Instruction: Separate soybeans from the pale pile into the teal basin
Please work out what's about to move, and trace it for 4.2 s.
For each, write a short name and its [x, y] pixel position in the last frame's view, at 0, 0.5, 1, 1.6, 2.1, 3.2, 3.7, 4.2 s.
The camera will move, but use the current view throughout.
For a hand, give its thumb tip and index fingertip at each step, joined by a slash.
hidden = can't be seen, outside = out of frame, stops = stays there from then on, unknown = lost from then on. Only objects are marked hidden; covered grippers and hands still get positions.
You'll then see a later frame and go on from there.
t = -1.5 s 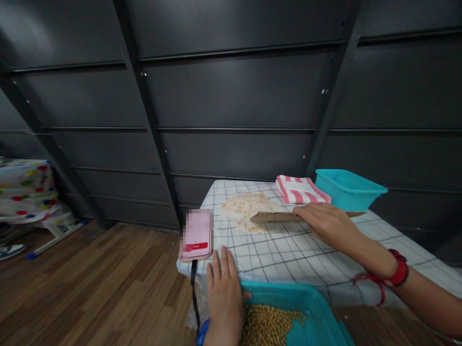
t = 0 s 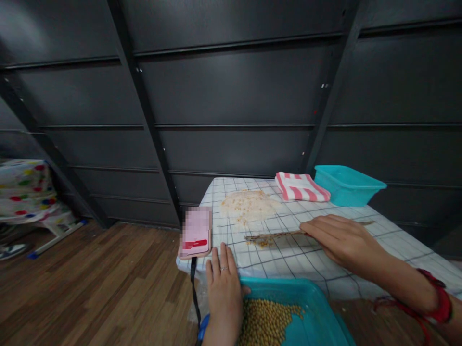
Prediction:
brown cardboard piece: [300, 233] [305, 243] [302, 243] [303, 244] hidden hidden hidden [311, 257]
left hand: [236, 282]/[229, 248] [235, 283]/[229, 248] [236, 282]/[229, 248] [236, 283]/[229, 248] [236, 282]/[229, 248] [232, 277]/[228, 248] [230, 274]/[229, 248] [236, 281]/[228, 248]
right hand: [323, 230]/[301, 230] [331, 240]/[309, 244] [327, 240]/[306, 245] [323, 242]/[305, 247] unknown

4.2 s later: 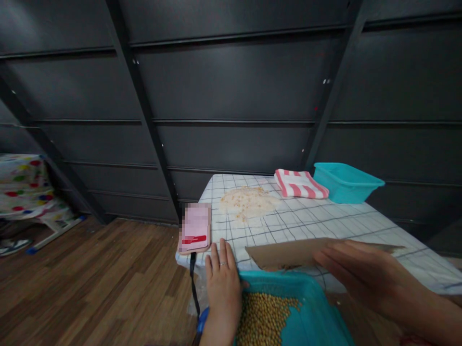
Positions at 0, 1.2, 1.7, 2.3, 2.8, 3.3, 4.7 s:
brown cardboard piece: [310, 253] [291, 204] [289, 207] [272, 205] [276, 207] [282, 213] [296, 231]
right hand: [335, 260]/[323, 272] [301, 199]/[288, 200] [297, 203]/[285, 204] [279, 199]/[269, 202] [288, 204]/[277, 204] [296, 207]/[283, 211] [321, 229]/[303, 232]

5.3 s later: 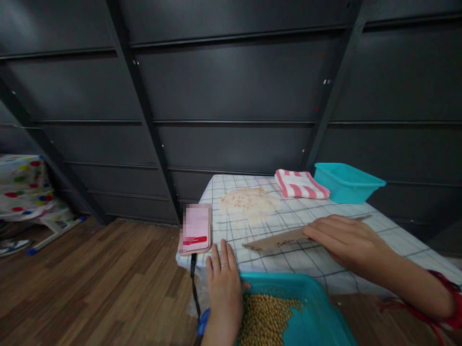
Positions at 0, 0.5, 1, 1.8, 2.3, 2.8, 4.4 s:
brown cardboard piece: [297, 235] [300, 235] [305, 235] [306, 244] [316, 249] [326, 254] [311, 252]
right hand: [322, 232]/[305, 235] [323, 233]/[306, 235] [337, 233]/[314, 237] [334, 242]/[316, 251] unknown

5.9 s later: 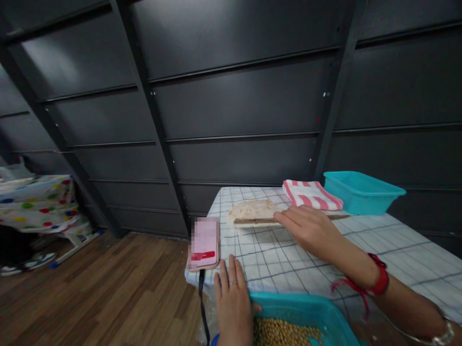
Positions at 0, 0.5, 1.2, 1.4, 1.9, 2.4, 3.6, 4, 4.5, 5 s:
brown cardboard piece: [282, 220] [273, 228] [280, 201] [278, 202] [280, 204] [278, 205] [271, 207] [272, 208] [270, 213] [272, 218]
left hand: [253, 299]/[238, 261] [255, 298]/[238, 261] [254, 300]/[238, 262] [251, 295]/[238, 260] [244, 295]/[236, 262] [242, 296]/[237, 262] [242, 296]/[236, 261] [245, 296]/[237, 262] [246, 296]/[237, 262] [245, 300]/[236, 262]
right hand: [288, 219]/[275, 219] [273, 233]/[264, 233] [278, 198]/[269, 197] [280, 199]/[268, 198] [278, 200]/[269, 200] [279, 201]/[268, 201] [266, 205]/[260, 207] [272, 206]/[261, 208] [273, 208]/[262, 210] [280, 209]/[266, 213]

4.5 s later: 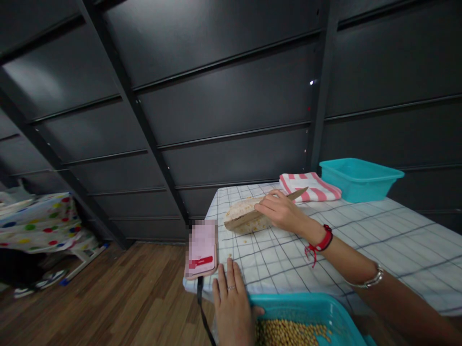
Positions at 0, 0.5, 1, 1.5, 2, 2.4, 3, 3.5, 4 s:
brown cardboard piece: [263, 211] [264, 216] [269, 217] [277, 220] [280, 225] [281, 227] [283, 237] [286, 238] [287, 238]
right hand: [265, 206]/[255, 210] [271, 207]/[258, 213] [273, 209]/[262, 212] [287, 215]/[273, 218] [281, 222]/[272, 222] [281, 223]/[274, 223] [289, 231]/[277, 231] [294, 233]/[283, 235] [295, 235]/[282, 234]

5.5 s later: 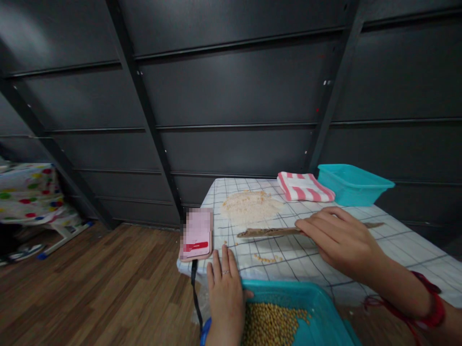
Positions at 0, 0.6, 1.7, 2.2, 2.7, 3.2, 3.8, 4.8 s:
brown cardboard piece: [300, 231] [268, 222] [271, 207] [274, 223] [277, 220] [281, 222] [274, 226] [291, 231]
right hand: [315, 228]/[293, 229] [267, 219]/[261, 222] [281, 199]/[270, 206] [288, 212]/[277, 220] [293, 212]/[281, 219] [296, 212]/[282, 220] [293, 221]/[280, 228] [308, 222]/[293, 228]

